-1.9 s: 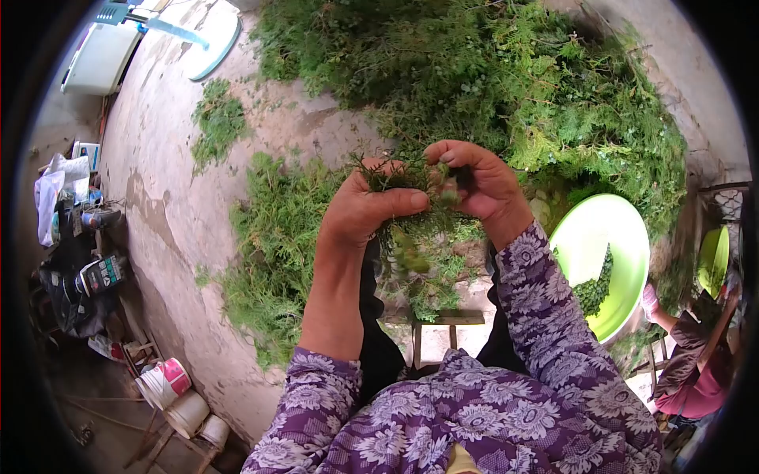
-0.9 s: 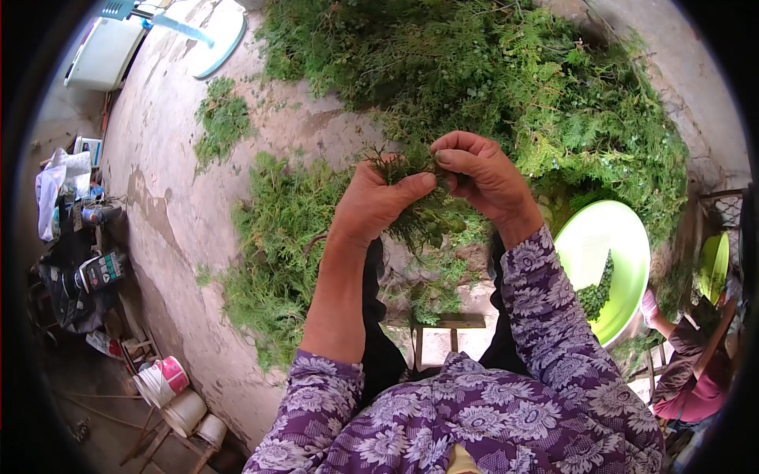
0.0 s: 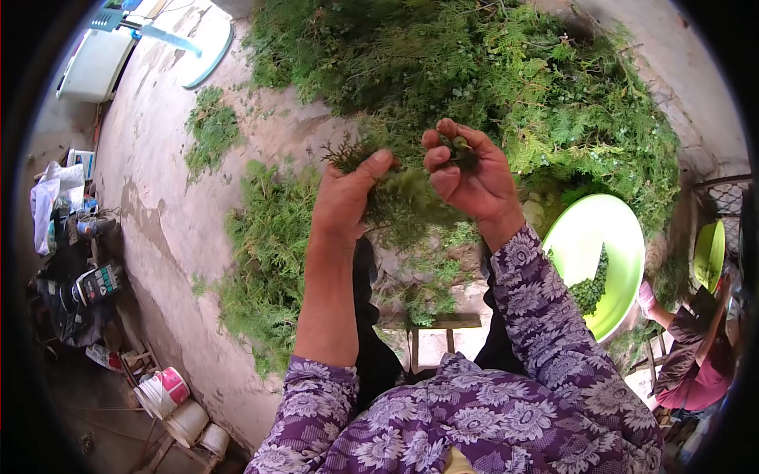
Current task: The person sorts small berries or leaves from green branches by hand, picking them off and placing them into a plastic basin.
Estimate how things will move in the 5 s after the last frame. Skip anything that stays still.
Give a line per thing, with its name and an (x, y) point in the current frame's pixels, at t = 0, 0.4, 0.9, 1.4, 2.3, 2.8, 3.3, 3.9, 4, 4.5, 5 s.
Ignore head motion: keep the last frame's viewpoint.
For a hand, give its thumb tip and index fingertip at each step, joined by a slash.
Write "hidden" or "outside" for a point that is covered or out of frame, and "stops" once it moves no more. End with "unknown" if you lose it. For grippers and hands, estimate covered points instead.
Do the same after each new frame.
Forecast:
green cypress branch: (394, 190) (361, 167) (342, 173) (341, 207) (422, 173) (455, 215) (435, 221) (366, 194) (368, 190) (351, 187) (352, 192)
handful of green berries: (460, 154) (500, 144) hidden hidden hidden hidden hidden hidden hidden hidden hidden
handful of green berries: hidden hidden hidden hidden hidden hidden hidden (492, 231) (478, 227) (469, 207) (434, 222)
left hand: (386, 155)/(388, 149) (359, 139)/(360, 149) (363, 178)/(363, 164) (352, 193)/(357, 177) (432, 188)/(436, 179) (461, 216)/(470, 195) (434, 215)/(443, 201) (302, 167)/(309, 182) (293, 161)/(302, 180) (278, 161)/(294, 171) (260, 177)/(281, 182)
right hand: (465, 119)/(451, 128) (512, 122)/(504, 128) (630, 277)/(623, 285) (590, 244)/(585, 242) (445, 190)/(445, 160) (491, 199)/(473, 189) (459, 199)/(446, 201) (480, 226)/(462, 233) (479, 200)/(456, 221) (464, 175)/(446, 172) (414, 185)/(404, 199)

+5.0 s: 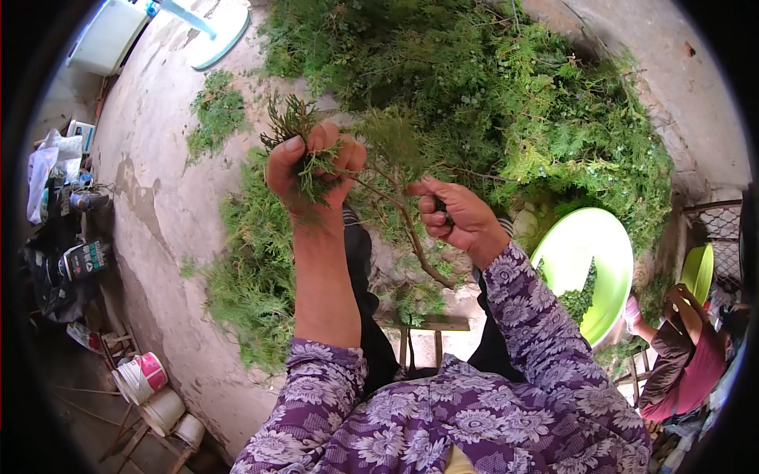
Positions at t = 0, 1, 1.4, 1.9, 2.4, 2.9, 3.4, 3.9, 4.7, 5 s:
green cypress branch: (374, 172) (446, 138) (394, 141) (391, 142) (403, 144) (396, 146) (395, 146) (414, 149) (395, 144) (403, 146)
handful of green berries: (444, 212) hidden hidden hidden (498, 170) (490, 169) (487, 170) (491, 162) (497, 149) (491, 158)
left hand: (292, 141)/(312, 149) (361, 120)/(315, 104) (412, 132)/(403, 117) (394, 125)/(409, 124) (397, 123)/(415, 122) (390, 127)/(409, 124) (391, 126)/(408, 129) (428, 146)/(427, 144) (418, 141)/(415, 143) (428, 152)/(422, 149)
right hand: (428, 175)/(416, 188) (432, 168)/(434, 171) (410, 199)/(417, 198) (502, 144)/(491, 141) (495, 136)/(479, 130) (485, 135)/(469, 131) (479, 137)/(467, 136) (470, 143)/(473, 141) (508, 120)/(489, 121) (492, 124)/(472, 128)

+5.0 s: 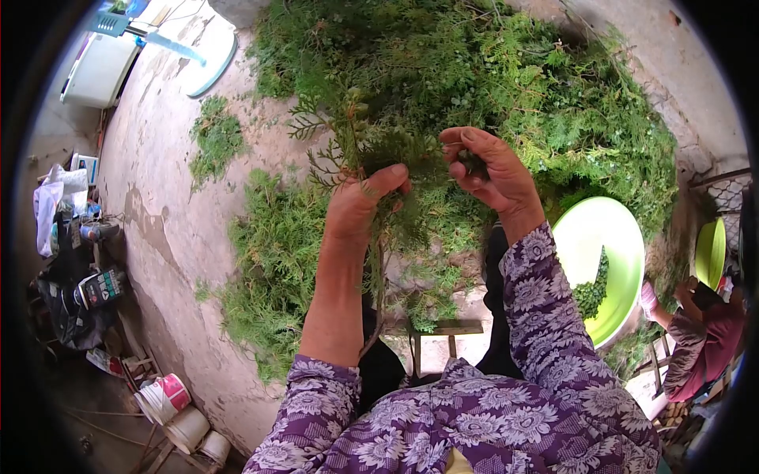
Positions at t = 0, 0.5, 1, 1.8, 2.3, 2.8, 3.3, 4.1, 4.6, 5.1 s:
green cypress branch: (379, 166) (394, 169) (394, 169) (385, 168) (395, 169) (397, 169) (396, 177) (373, 167) (326, 180) (292, 197)
handful of green berries: (473, 165) (472, 180) hidden hidden (464, 187) (466, 191) (483, 174) (507, 152) hidden hidden
left hand: (404, 170)/(400, 165) (419, 174)/(416, 169) (416, 171)/(410, 161) (403, 167)/(400, 165) (412, 169)/(411, 166) (417, 168)/(416, 163) (414, 177)/(409, 177) (388, 168)/(391, 171) (337, 174)/(354, 173) (323, 218)/(319, 184)
right hand: (470, 130)/(451, 136) (456, 147)/(441, 149) (447, 156)/(438, 146) (484, 133)/(481, 131) (454, 154)/(441, 158) (452, 157)/(441, 156) (441, 170)/(441, 169) (515, 135)/(501, 129) (621, 278)/(603, 283) (623, 290)/(617, 292)

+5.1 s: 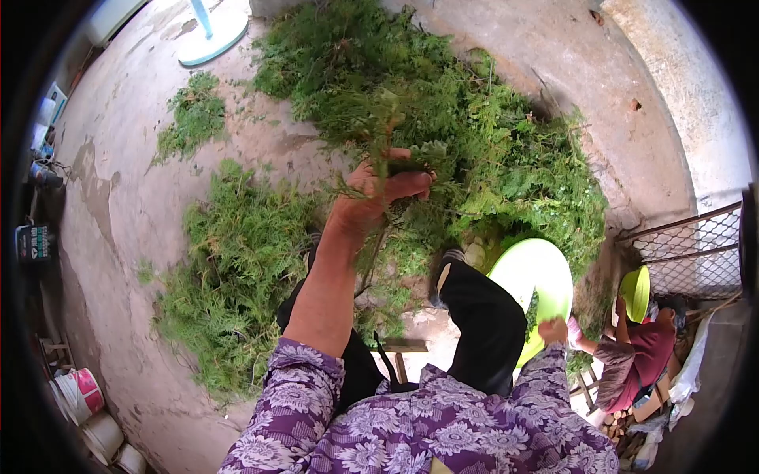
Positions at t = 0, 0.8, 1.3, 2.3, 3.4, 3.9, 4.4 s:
green cypress branch: (389, 160) (455, 190) (471, 193) (462, 173) (451, 154) (434, 160) (428, 175)
left hand: (424, 180)/(411, 158) (476, 203)/(479, 185) (493, 203)/(491, 189) (479, 183)/(474, 174) (454, 156)/(442, 146) (438, 152)/(431, 141) (428, 153)/(424, 152)
right hand: (558, 311)/(553, 312) (482, 179)/(470, 174) (493, 182)/(488, 175) (511, 163)/(504, 163) (452, 188)/(448, 182) (428, 204)/(425, 196) (474, 165)/(462, 152)

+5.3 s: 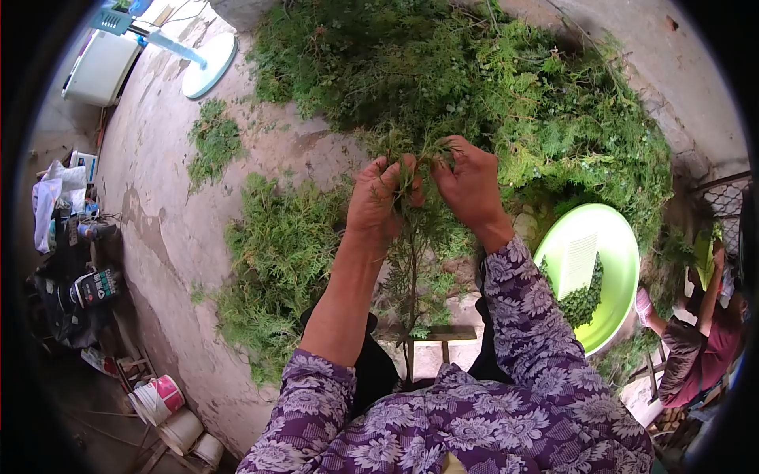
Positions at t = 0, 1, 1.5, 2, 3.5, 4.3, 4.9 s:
green cypress branch: (413, 190) (406, 188) (411, 183) (412, 203) (393, 216) (418, 240) (419, 242)
handful of green berries: hidden hidden hidden (480, 157) (472, 168) (453, 190) (460, 190)
left hand: (403, 161)/(406, 162) (386, 155)/(400, 168) (418, 170)/(417, 178) (413, 182)/(414, 193) (374, 182)/(384, 213) (433, 220)/(430, 252) (429, 216)/(426, 252)
right hand: (436, 161)/(444, 156) (423, 168)/(413, 138) (439, 166)/(439, 155) (486, 131)/(470, 138) (480, 148)/(461, 149) (450, 199)/(428, 183) (468, 182)/(447, 175)

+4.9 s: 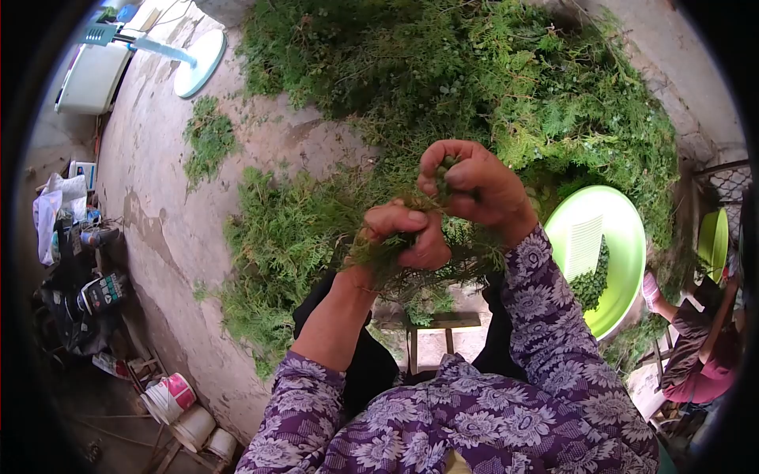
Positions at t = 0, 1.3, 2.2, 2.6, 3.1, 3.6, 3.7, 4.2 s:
green cypress branch: (403, 237) outside hidden hidden hidden hidden hidden hidden
left hand: (413, 209)/(412, 247) outside (257, 365)/(236, 346) (379, 292)/(366, 253) (395, 227)/(389, 205) (399, 210)/(391, 189) (403, 210)/(395, 188) (451, 212)/(473, 185)
right hand: (455, 169)/(433, 162) (630, 315)/(615, 306) (629, 322)/(624, 321) (540, 237)/(534, 239) (444, 246)/(451, 245) (441, 237)/(445, 237) (445, 234)/(451, 234) (488, 189)/(478, 209)

